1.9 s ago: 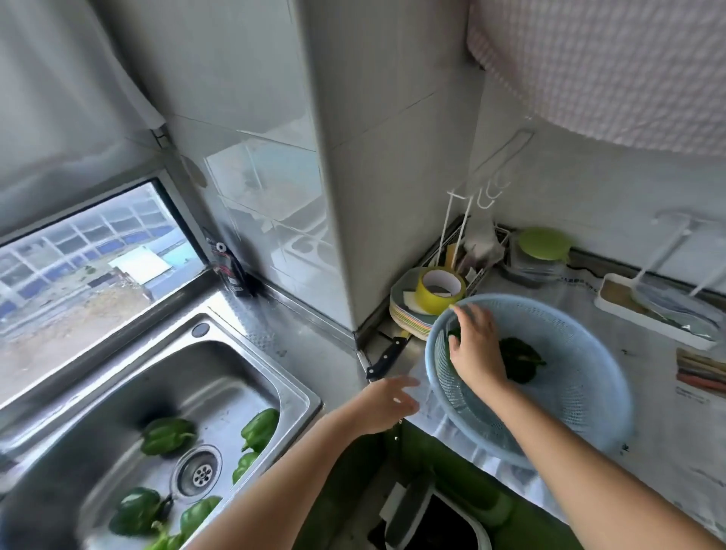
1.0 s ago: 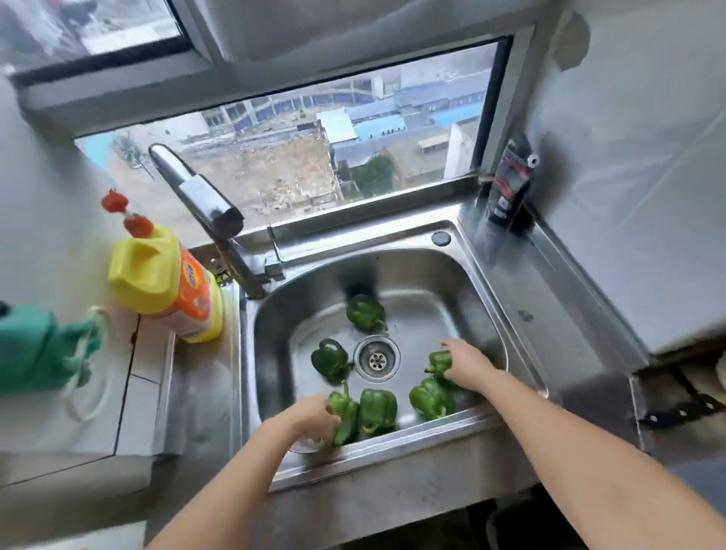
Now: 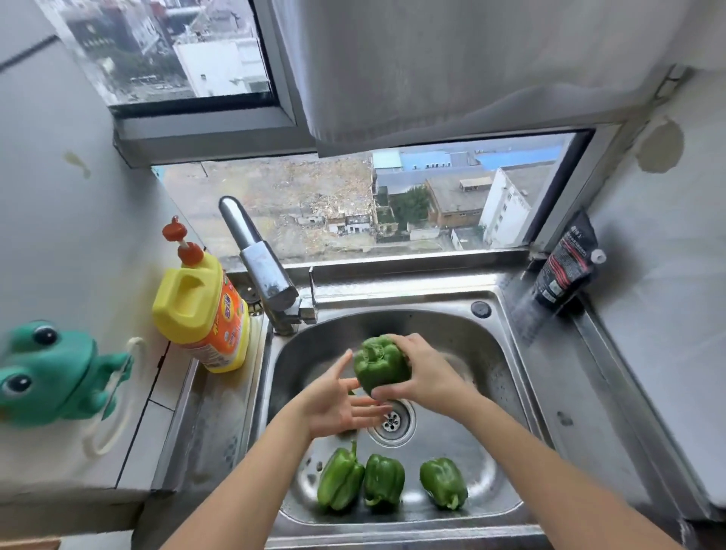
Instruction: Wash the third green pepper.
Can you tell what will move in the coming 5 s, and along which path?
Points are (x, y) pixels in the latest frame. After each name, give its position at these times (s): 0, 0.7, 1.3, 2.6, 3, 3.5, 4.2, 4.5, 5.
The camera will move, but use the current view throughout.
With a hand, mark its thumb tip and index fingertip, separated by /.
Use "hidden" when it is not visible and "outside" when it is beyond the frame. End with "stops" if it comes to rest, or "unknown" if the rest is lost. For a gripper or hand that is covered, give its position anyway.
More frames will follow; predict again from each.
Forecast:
green bell pepper: (381, 364) (306, 353) (306, 355) (308, 346) (302, 329) (289, 331) (312, 327) (302, 329) (306, 332)
left hand: (355, 354)/(383, 380) (298, 329)/(321, 334) (296, 329)/(319, 327) (308, 317)/(333, 322) (302, 309)/(320, 307) (282, 292)/(306, 298) (285, 302)/(309, 305) (278, 307)/(305, 303) (269, 306)/(285, 303)
right hand: (369, 398)/(372, 344) (304, 266)/(317, 284) (324, 279)/(327, 287) (305, 351)/(282, 325) (281, 330)/(300, 310) (285, 311)/(273, 296) (306, 290)/(293, 301) (285, 310)/(288, 291) (294, 296)/(285, 310)

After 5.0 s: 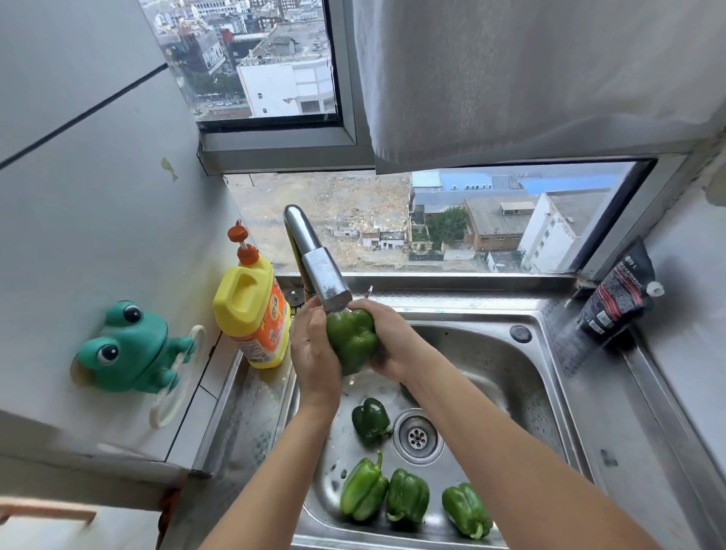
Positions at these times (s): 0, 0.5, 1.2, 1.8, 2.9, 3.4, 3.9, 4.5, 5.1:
green bell pepper: (351, 338) (353, 341) (353, 334) (339, 349) (343, 363) (348, 365) (347, 375) (413, 405) (467, 411)
left hand: (321, 309)/(334, 308) (346, 300)/(362, 303) (356, 306)/(369, 313) (344, 324)/(367, 334) (329, 347)/(366, 359) (335, 346)/(372, 363) (348, 375)/(358, 374) (417, 436)/(410, 375) (454, 448)/(454, 386)
right hand: (343, 303)/(334, 315) (353, 318)/(341, 299) (348, 315)/(341, 307) (345, 355)/(332, 328) unknown

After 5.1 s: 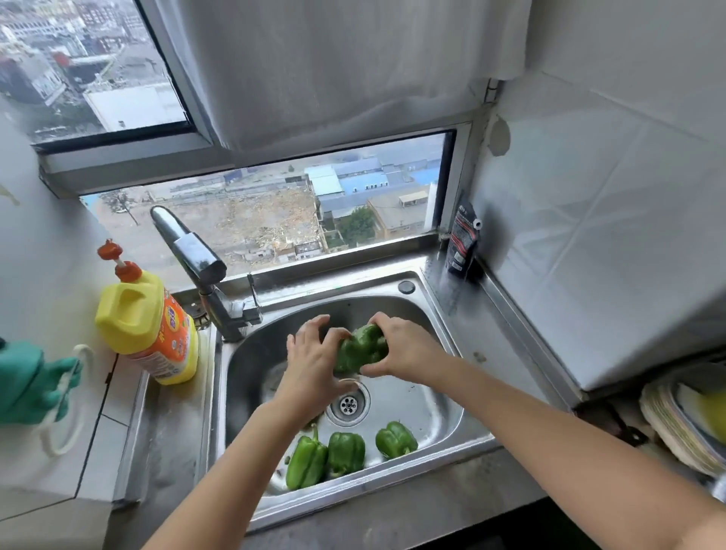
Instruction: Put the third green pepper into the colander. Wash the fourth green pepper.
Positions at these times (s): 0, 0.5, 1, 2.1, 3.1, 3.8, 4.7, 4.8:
green bell pepper: (361, 348) (396, 385) (610, 425) outside hidden hidden hidden hidden
green bell pepper: (396, 440) (396, 440) (396, 440) (396, 440) (396, 440) (387, 435) (255, 356) (247, 355)
left hand: (357, 382)/(348, 333) (346, 415)/(350, 372) (538, 408)/(514, 443) outside (315, 466)/(310, 471) (284, 451)/(291, 455) (238, 336)/(270, 347) (230, 334)/(261, 342)
right hand: (362, 372)/(369, 332) (390, 413)/(406, 361) (663, 404)/(627, 423) outside (416, 410)/(413, 412) (377, 446)/(397, 418) (241, 291)/(238, 278) (252, 295)/(243, 291)

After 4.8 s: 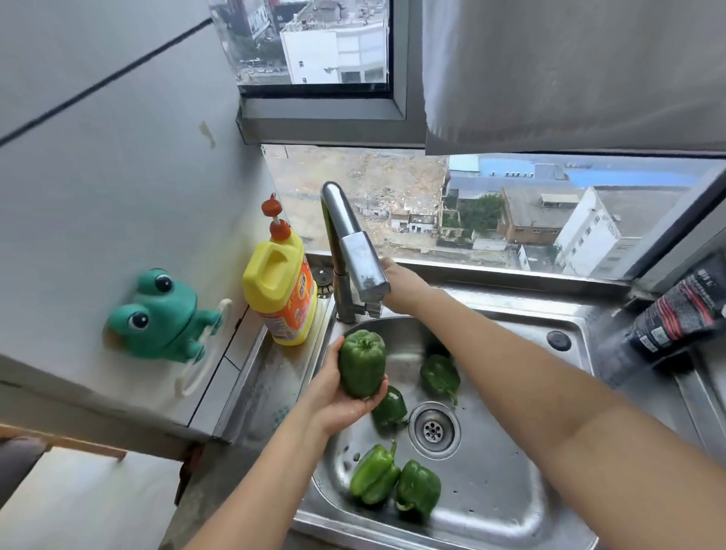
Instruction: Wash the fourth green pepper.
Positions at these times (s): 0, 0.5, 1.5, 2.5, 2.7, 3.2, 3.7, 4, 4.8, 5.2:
green bell pepper: (362, 363) (365, 349) (367, 361) (356, 331) (346, 339) (374, 322) (368, 329) (371, 331) (376, 334) (386, 333)
chrome faucet lever: (382, 287) (389, 302) (393, 292) stops
left hand: (351, 333)/(378, 353) (355, 323)/(386, 337) (380, 334)/(393, 344) (352, 313)/(366, 307) (354, 312)/(362, 304) (342, 295)/(364, 306) (363, 287)/(388, 288) (358, 294)/(375, 301) (373, 303)/(390, 308) (378, 308)/(360, 292)
right hand: (380, 290)/(371, 280) (407, 317)/(389, 291) (363, 341)/(338, 328) (346, 315)/(344, 305) (344, 318)/(336, 299) (365, 279)/(360, 284) (363, 291)/(357, 282) (370, 288)/(363, 282) (387, 299)/(372, 304) (387, 305)/(373, 302)

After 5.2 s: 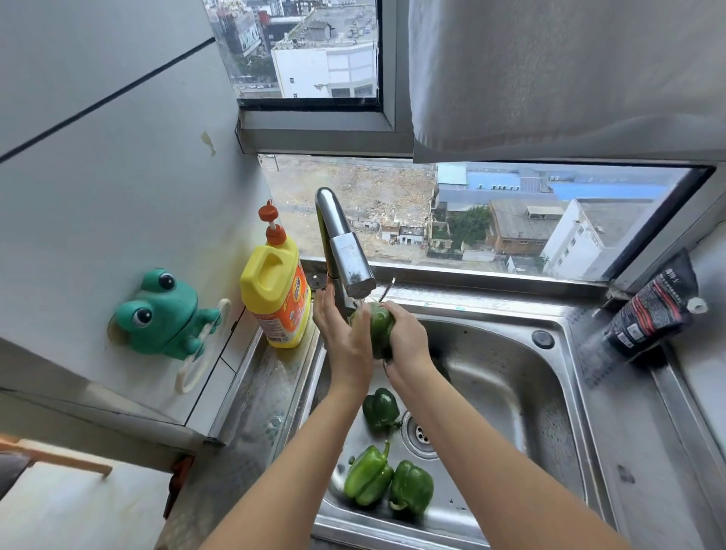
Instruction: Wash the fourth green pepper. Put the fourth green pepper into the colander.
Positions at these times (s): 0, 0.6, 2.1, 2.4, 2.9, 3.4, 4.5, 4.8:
green bell pepper: (379, 329) (368, 348) (358, 367) (396, 377) (518, 418) (629, 525) hidden outside
left hand: (372, 305)/(354, 292) (391, 371)/(377, 329) (362, 364)/(368, 363) (413, 393)/(399, 365) (480, 415)/(477, 388) (554, 478)/(540, 467) outside outside
right hand: (379, 304)/(366, 301) (381, 293)/(399, 291) (380, 314)/(385, 297) (398, 353)/(394, 364) (503, 445)/(515, 394) (583, 522)/(626, 467) outside outside

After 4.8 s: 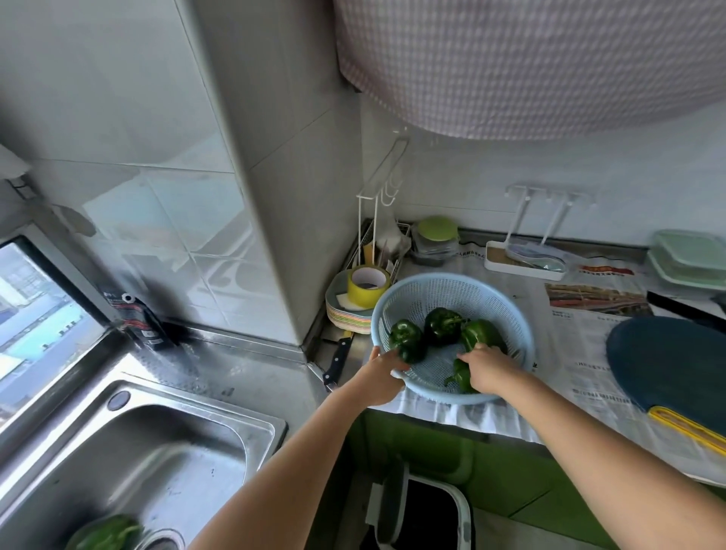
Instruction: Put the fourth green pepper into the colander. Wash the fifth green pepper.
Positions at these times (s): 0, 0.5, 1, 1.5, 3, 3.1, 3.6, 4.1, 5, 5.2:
left hand: (400, 376)/(410, 361) (333, 394)/(347, 376) outside outside outside outside outside outside outside outside
right hand: (483, 373)/(456, 349) (407, 340)/(406, 339) (133, 489)/(181, 494) outside outside outside outside outside outside outside

